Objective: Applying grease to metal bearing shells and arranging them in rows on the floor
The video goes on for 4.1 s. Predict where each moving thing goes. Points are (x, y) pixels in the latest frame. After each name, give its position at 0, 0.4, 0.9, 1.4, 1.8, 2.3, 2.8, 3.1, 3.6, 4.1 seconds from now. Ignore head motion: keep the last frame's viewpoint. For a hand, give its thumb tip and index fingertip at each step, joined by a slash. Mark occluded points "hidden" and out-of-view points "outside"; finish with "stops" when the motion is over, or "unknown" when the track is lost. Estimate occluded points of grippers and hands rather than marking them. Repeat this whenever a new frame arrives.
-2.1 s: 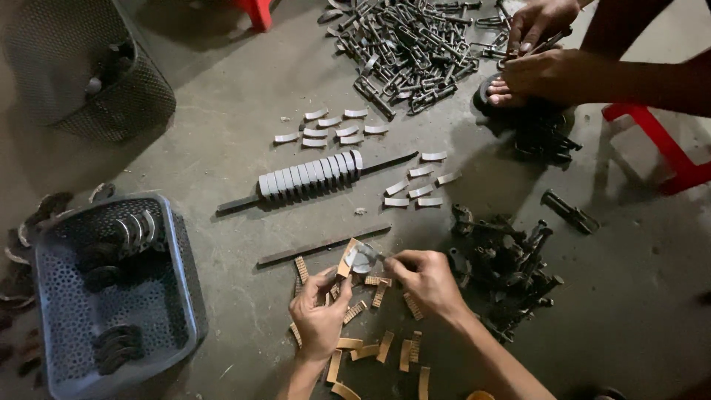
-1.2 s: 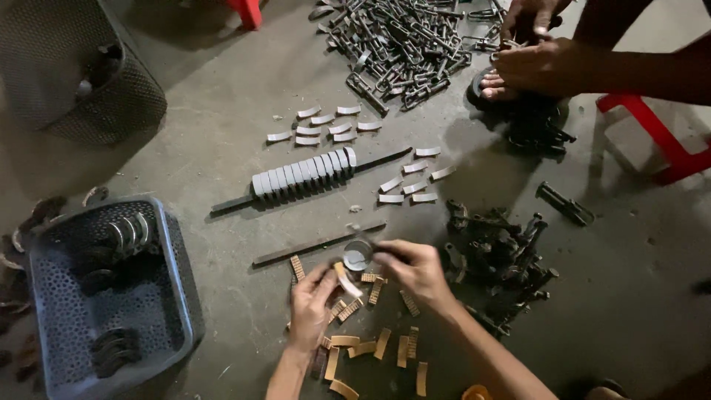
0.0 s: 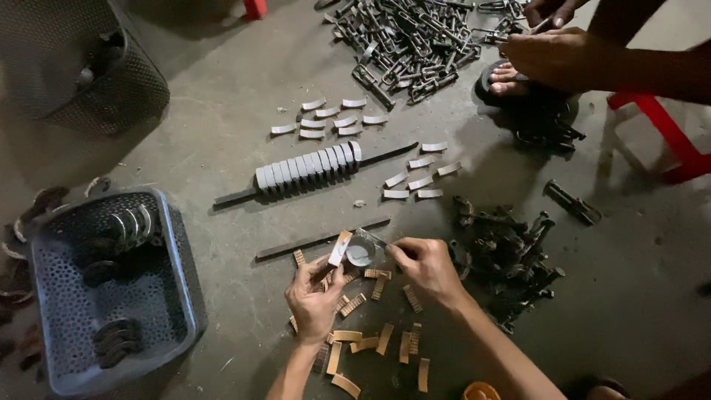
small metal spatula: (375, 239) (371, 248) (410, 268) (415, 190) (418, 132) (430, 121) (431, 122) (436, 116) (402, 257) hidden
stacked row of grey curved shells: (309, 168) (309, 168) (309, 168) (309, 168) (309, 168) (314, 169) (358, 151) (372, 148) (361, 156) (361, 156)
curved bearing shell: (340, 248) (349, 258) (362, 190) (442, 122) (438, 130) stops
left hand: (340, 272)/(331, 262) (347, 278)/(339, 266) (360, 202)/(353, 188) (429, 123)/(428, 114) (268, 165)/(249, 169) (259, 174)/(245, 177) (310, 160)/(289, 163) (323, 167)/(305, 161) (384, 273)/(353, 236) (374, 282)/(365, 240)
right hand: (391, 253)/(389, 248) (382, 260)/(380, 254) (424, 286)/(419, 291) unknown

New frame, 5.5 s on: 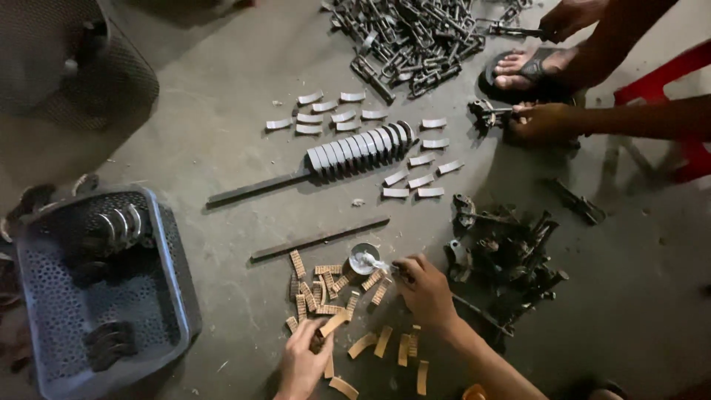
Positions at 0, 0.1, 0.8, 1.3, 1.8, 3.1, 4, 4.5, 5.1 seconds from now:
small metal spatula: (380, 266) (378, 269) (377, 264) (378, 266) (370, 254) (389, 227) (360, 256) (363, 266) (394, 234)
curved bearing shell: (333, 322) (328, 316) (326, 321) (324, 316) (346, 246) (350, 262) (348, 246) (348, 248) (309, 232)
left hand: (330, 338)/(325, 321) (324, 332)/(318, 317) (319, 320)/(321, 306) (315, 320)/(313, 298) (343, 269)/(332, 257) (335, 271)/(337, 259) (346, 272)/(334, 262) (344, 272)/(334, 270) (300, 252)/(287, 241)
right hand: (397, 280)/(396, 263) (394, 282)/(393, 266) (391, 277)/(389, 269) (389, 281)/(392, 267) (384, 269)/(374, 272) (399, 251)/(393, 245) (374, 268)/(367, 266) (379, 275)/(375, 269) (410, 255)/(406, 249)

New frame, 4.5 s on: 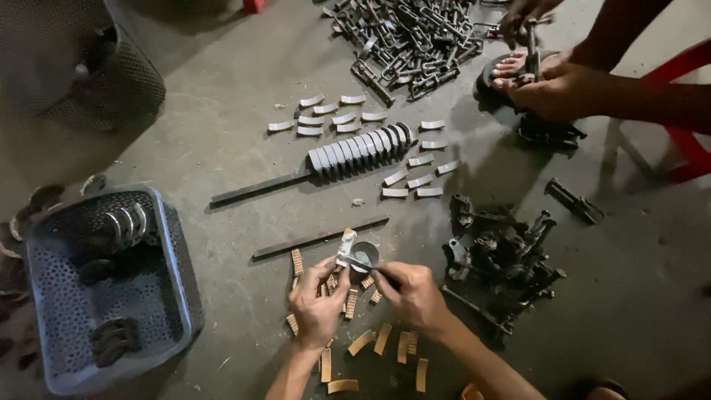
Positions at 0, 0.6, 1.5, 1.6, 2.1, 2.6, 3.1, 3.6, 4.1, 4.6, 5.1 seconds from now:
small metal spatula: (361, 266) (391, 234) (379, 236) (374, 238) (370, 247) (358, 258) (359, 258) (393, 222) (349, 237) (374, 219) (369, 245)
curved bearing shell: (345, 248) (308, 234) (284, 138) stops
curved bearing shell: (360, 342) (360, 342) (360, 342) (367, 342) (340, 303) (343, 252) (345, 246) (348, 253) (353, 278) (351, 253) (343, 250)
left hand: (342, 272)/(332, 269) (299, 252)/(287, 241) (335, 277)/(332, 274) (367, 331)/(360, 318) (337, 319)/(332, 313) (341, 278)/(329, 266) (343, 274)/(331, 265) (340, 277)/(329, 259) (346, 273)/(348, 252) (346, 277)/(335, 269) (340, 274)/(329, 264)
right hand: (377, 274)/(372, 268) (408, 255)/(403, 249) (390, 251)/(388, 236) (384, 253)/(382, 237) (383, 266)/(380, 258) (372, 274)/(365, 275) (375, 270)/(371, 265) (403, 241)/(399, 236) (362, 261)/(356, 250) (385, 245)/(379, 242) (380, 260)/(377, 255)

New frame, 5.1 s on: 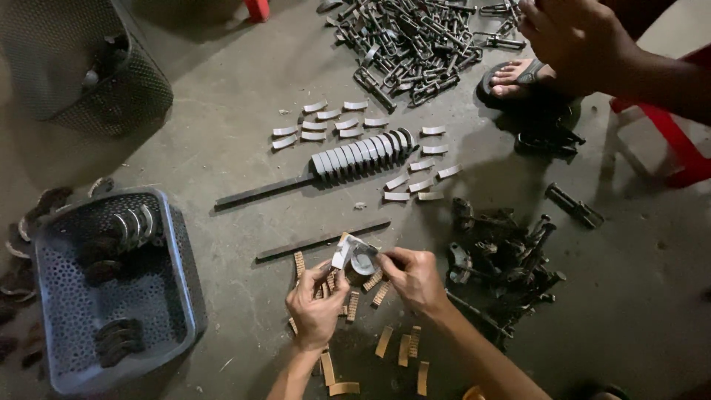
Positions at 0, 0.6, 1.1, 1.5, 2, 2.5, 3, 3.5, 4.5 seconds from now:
small metal spatula: (368, 247) (376, 235) (443, 207) (438, 207) (392, 233) (371, 262) (378, 258) (384, 233) (379, 234)
curved bearing shell: (342, 251) (352, 252) (402, 217) (418, 206) stops
curved bearing shell: (383, 341) (383, 341) (383, 341) (383, 341) (386, 343) (354, 254) (349, 250) (354, 257) (356, 256)
left hand: (339, 274)/(329, 265) (346, 276)/(335, 268) (395, 231)/(392, 222) (399, 231)/(398, 220) (373, 355)/(369, 342) (351, 279)/(340, 271) (349, 275)/(338, 271) (350, 282)/(338, 272) (353, 281)/(342, 269)
right hand: (379, 262)/(376, 257) (390, 251)/(386, 248) (451, 222)/(448, 228) (449, 221)/(445, 223) (404, 247)/(399, 249) (382, 273)/(375, 280) (390, 268)/(387, 264) (395, 253)/(391, 251) (389, 256)/(383, 253)

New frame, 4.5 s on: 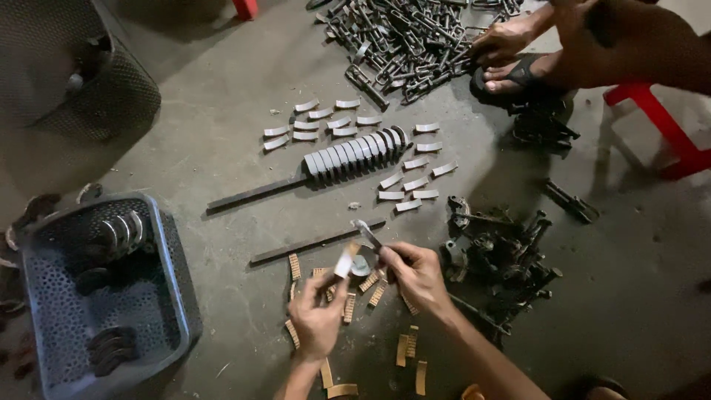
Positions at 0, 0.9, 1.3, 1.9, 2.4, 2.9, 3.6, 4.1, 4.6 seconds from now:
small metal spatula: (370, 236) (369, 241) (395, 265) (402, 270) (378, 223) (371, 243) (361, 258) (367, 251) (366, 249)
curved bearing shell: (347, 259) (345, 257) (260, 192) (258, 114) (264, 118) stops
curved bearing shell: (402, 349) (402, 349) (402, 349) (402, 349) (402, 349) (402, 358) (326, 258) (333, 264) (344, 265)
left hand: (345, 283)/(333, 272) (341, 283)/(331, 271) (256, 206)/(247, 201) (244, 120)/(232, 112) (339, 298)/(341, 280) (398, 360)/(400, 353) (326, 282)/(314, 271) (338, 289)/(326, 279) (344, 294)/(332, 282)
right hand: (380, 258)/(374, 255) (383, 257)/(380, 253) (409, 281)/(405, 280) (415, 283)/(412, 278) (389, 239)/(387, 224) (385, 260)/(383, 247) (376, 273)/(370, 280) (378, 271)/(374, 269) (383, 266)/(380, 264)

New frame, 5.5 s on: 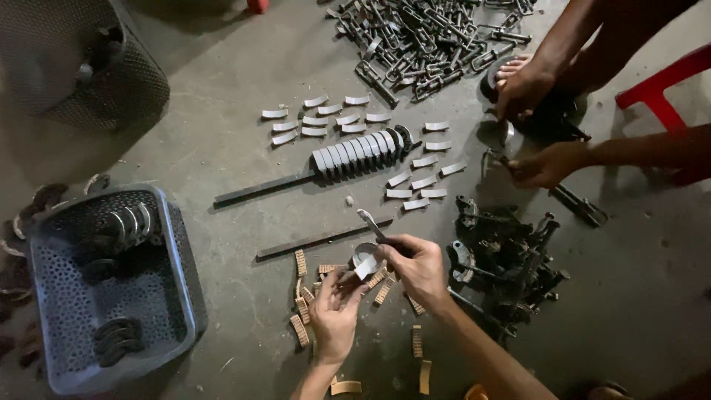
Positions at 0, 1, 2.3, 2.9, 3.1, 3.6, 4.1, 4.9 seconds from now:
small metal spatula: (375, 228) (378, 250) (461, 220) (408, 241) (398, 254) (387, 258) (378, 260) (376, 251)
curved bearing shell: (366, 267) (347, 255) (427, 204) (419, 219) stops
curved bearing shell: (347, 387) (347, 387) hidden hidden hidden (366, 365) (335, 298) (344, 263)
left hand: (364, 291)/(346, 267) (347, 278)/(335, 271) (406, 223)/(413, 215) (369, 384)/(361, 374) (352, 383)/(358, 371) (351, 359)/(355, 350) (328, 308)/(329, 290) (348, 284)/(336, 269)
right hand: (380, 251)/(377, 242) (388, 267)/(385, 266) (470, 240)/(464, 241) (421, 260)/(414, 255) (411, 271)/(406, 268) (400, 275)/(401, 262) (393, 278)/(390, 272) (389, 268)/(387, 272)

